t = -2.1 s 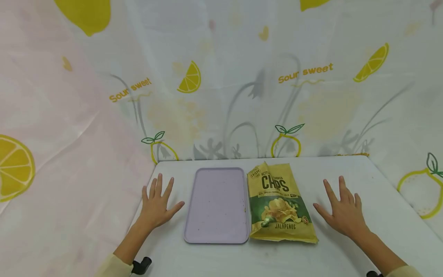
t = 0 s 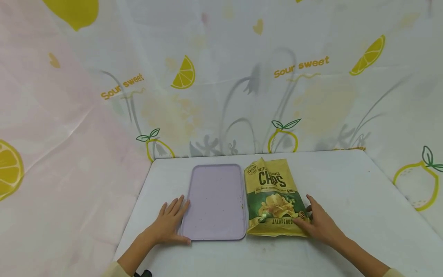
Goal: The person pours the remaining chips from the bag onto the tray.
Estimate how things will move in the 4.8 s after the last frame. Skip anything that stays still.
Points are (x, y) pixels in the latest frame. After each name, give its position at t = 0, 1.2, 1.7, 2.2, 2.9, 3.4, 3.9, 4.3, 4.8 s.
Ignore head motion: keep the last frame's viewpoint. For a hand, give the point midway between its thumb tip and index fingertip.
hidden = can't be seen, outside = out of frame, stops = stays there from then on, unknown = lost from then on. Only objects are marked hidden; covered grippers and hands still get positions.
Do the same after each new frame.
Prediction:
yellow and green chip bag: (276, 199) (272, 197) (272, 196) (270, 191) (261, 189) (261, 179) (257, 174) (254, 185) (254, 177)
right hand: (297, 208) (294, 212) (294, 209) (296, 207) (292, 204) (293, 193) (289, 182) (282, 187) (284, 181)

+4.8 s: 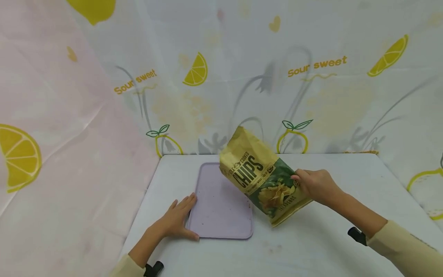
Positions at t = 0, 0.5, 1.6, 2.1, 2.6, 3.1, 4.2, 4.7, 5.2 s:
yellow and green chip bag: (265, 178) (266, 183) (265, 183) (262, 188) (264, 176) (265, 182) (265, 186) (266, 179) (269, 186)
right hand: (297, 183) (296, 182) (290, 180) (287, 182) (291, 178) (293, 180) (290, 181) (294, 180) (295, 184)

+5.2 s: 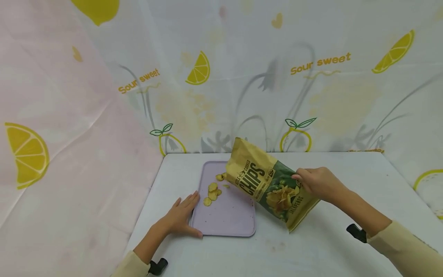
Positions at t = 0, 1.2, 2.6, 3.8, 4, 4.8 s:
right hand: (297, 182) (300, 182) (300, 183) (304, 186) (305, 187) (309, 187)

